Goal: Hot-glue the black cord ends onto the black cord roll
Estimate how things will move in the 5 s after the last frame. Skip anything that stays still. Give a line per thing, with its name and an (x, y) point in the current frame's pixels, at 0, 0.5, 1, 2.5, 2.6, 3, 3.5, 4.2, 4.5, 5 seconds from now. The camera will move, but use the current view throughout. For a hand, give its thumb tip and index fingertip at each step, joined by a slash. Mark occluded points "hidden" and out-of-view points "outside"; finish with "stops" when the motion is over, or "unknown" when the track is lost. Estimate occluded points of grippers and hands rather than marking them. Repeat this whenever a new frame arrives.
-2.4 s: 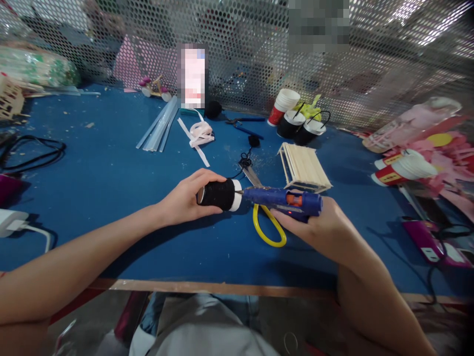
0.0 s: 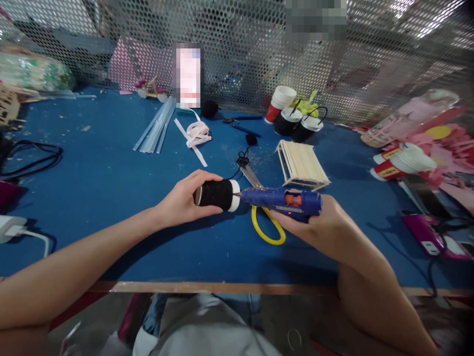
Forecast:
white cup wrapped in black cord (cord roll): (218, 195) (218, 195) (220, 197) (222, 198) (222, 199) (226, 206) (224, 206) (227, 219) (229, 217) (231, 217)
blue hot glue gun: (287, 202) (284, 205) (286, 198) (307, 154) (307, 155) (318, 167) stops
loose black cord with small bundle: (242, 158) (242, 158) (242, 158) (242, 158) (242, 158) (242, 158) (247, 168) stops
left hand: (221, 210)/(222, 181) (222, 205)/(218, 181) (222, 213)/(223, 184) (221, 213)/(227, 187) (221, 213)/(227, 187) (222, 220)/(232, 195) (224, 224)/(230, 189) (226, 236)/(232, 201) (226, 238)/(235, 201) (227, 237)/(237, 202)
right hand: (279, 211)/(280, 219) (276, 214)/(273, 212) (277, 207)/(282, 216) (308, 160)/(313, 170) (309, 161)/(315, 167) (248, 174)/(247, 193) (245, 170)/(244, 177) (245, 170)/(250, 182) (242, 175)/(246, 186) (238, 182)/(242, 193)

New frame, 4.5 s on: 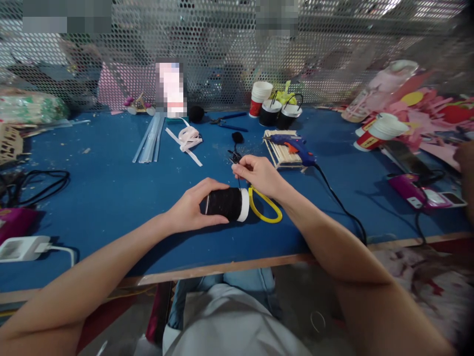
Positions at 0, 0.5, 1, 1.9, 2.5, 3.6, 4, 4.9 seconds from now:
white cup wrapped in black cord (cord roll): (227, 204) (228, 202) (228, 201) (218, 184) (220, 186) (226, 194) (223, 193) (216, 183)
blue hot glue gun: (295, 148) (295, 148) (295, 148) (295, 148) (295, 148) (295, 148) (295, 144) (270, 167)
loose black cord with small bundle: (236, 160) (237, 159) (237, 159) (234, 159) (236, 159) (222, 160) stops
left hand: (227, 222)/(230, 188) (228, 221)/(231, 188) (228, 220)/(232, 188) (221, 201)/(216, 170) (224, 193)/(223, 173) (228, 205)/(229, 182) (226, 207)/(226, 180) (219, 195)/(217, 171)
right hand: (232, 166)/(239, 175) (230, 173)/(236, 182) (229, 174)/(236, 182) (228, 177)/(234, 184) (243, 154)/(246, 166) (281, 128)/(281, 134) (297, 152)/(300, 153) (259, 181)/(261, 180)

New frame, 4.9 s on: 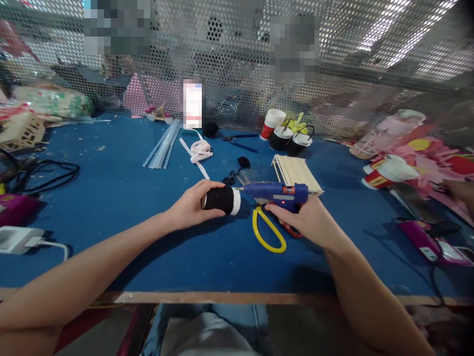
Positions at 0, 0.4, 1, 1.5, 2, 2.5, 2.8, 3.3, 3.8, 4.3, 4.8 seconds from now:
blue hot glue gun: (281, 195) (285, 197) (275, 203) (275, 209) (276, 207) (278, 209) (279, 203) (279, 201) (279, 200) (280, 205) (278, 209)
right hand: (268, 206)/(269, 205) (269, 210)/(271, 211) (264, 213)/(267, 210) (265, 218)/(269, 218) (266, 217)/(269, 216) (267, 218)/(270, 217) (268, 214)/(271, 210) (269, 211)/(275, 215) (268, 210)/(275, 216) (269, 215)/(271, 213) (268, 221)/(267, 215)

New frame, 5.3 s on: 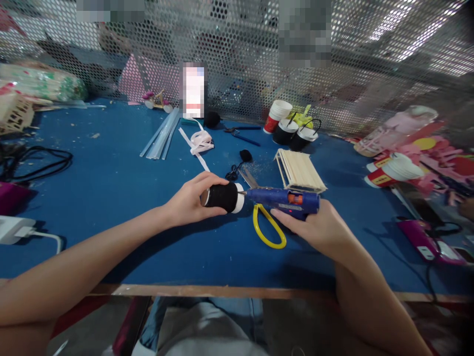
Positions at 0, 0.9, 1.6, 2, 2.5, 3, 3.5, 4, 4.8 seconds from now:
white cup wrapped in black cord (cord roll): (224, 197) (225, 197) (222, 195) (225, 198) (227, 201) (223, 194) (226, 204) (233, 221) (229, 218)
blue hot glue gun: (287, 201) (287, 200) (284, 203) (286, 198) (284, 191) (313, 155) (312, 173) stops
loose black cord with small bundle: (234, 172) (234, 172) (234, 172) (234, 172) (234, 172) (234, 172) (234, 172) (244, 179) (252, 188)
left hand: (225, 211)/(230, 185) (226, 210)/(228, 184) (226, 206)/(225, 182) (225, 212)/(230, 186) (224, 214)/(233, 191) (223, 207)/(227, 182) (225, 210)/(232, 191) (230, 226)/(240, 200) (233, 216)/(231, 205)
right hand: (273, 211)/(274, 208) (272, 209)/(274, 206) (271, 213)/(272, 208) (272, 209)/(277, 208) (272, 202)/(274, 204) (307, 161)/(312, 171) (260, 172)/(253, 188) (240, 185)/(237, 189) (260, 171)/(260, 184)

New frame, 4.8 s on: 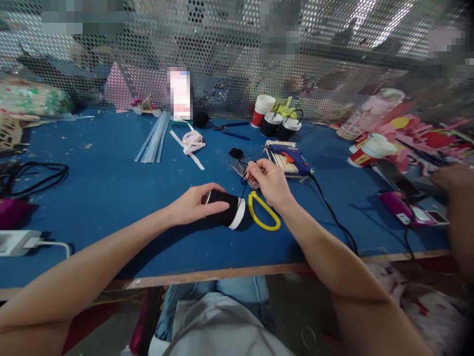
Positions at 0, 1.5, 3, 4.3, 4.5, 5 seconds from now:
white cup wrapped in black cord (cord roll): (226, 208) (231, 202) (225, 204) (223, 247) (220, 253) (221, 233)
loose black cord with small bundle: (244, 178) (241, 170) (237, 176) (234, 147) (234, 142) (228, 144)
left hand: (229, 205)/(227, 196) (230, 217)/(235, 193) (225, 220)/(234, 189) (209, 268)/(239, 231) (204, 274)/(238, 239) (210, 249)/(233, 219)
right hand: (249, 162)/(250, 173) (237, 175)/(245, 186) (241, 179)/(243, 192) (229, 131)/(222, 134) (231, 114)/(227, 115) (227, 129)/(231, 136)

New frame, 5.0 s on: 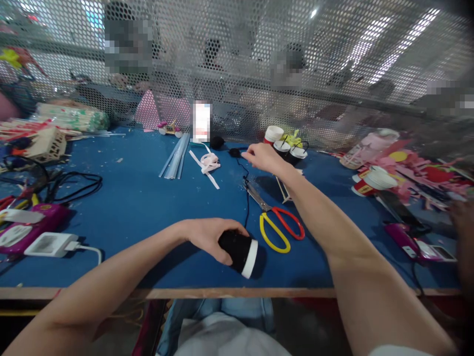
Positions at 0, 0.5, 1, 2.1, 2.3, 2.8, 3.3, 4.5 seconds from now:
white cup wrapped in black cord (cord roll): (239, 251) (236, 214) (236, 213) (235, 212) (235, 214) (236, 217) (233, 214) (229, 211)
blue hot glue gun: (304, 187) (304, 187) (304, 187) (304, 187) (304, 187) (298, 178) (293, 185) (277, 220)
loose black cord with small bundle: (244, 168) (249, 181) stops
left hand: (230, 266)/(249, 238) (231, 228)/(241, 203) (235, 227)/(243, 201) (241, 212)/(236, 198) (241, 216)/(239, 199) (241, 219)/(241, 205) (239, 214)/(235, 202) (235, 203)/(229, 203)
right hand: (243, 156)/(246, 162) (250, 209)/(250, 217) (245, 217)/(243, 215) (254, 212)/(254, 214) (310, 174)/(302, 171) (301, 188)/(306, 182) (283, 200)/(284, 202) (269, 229)/(275, 229)

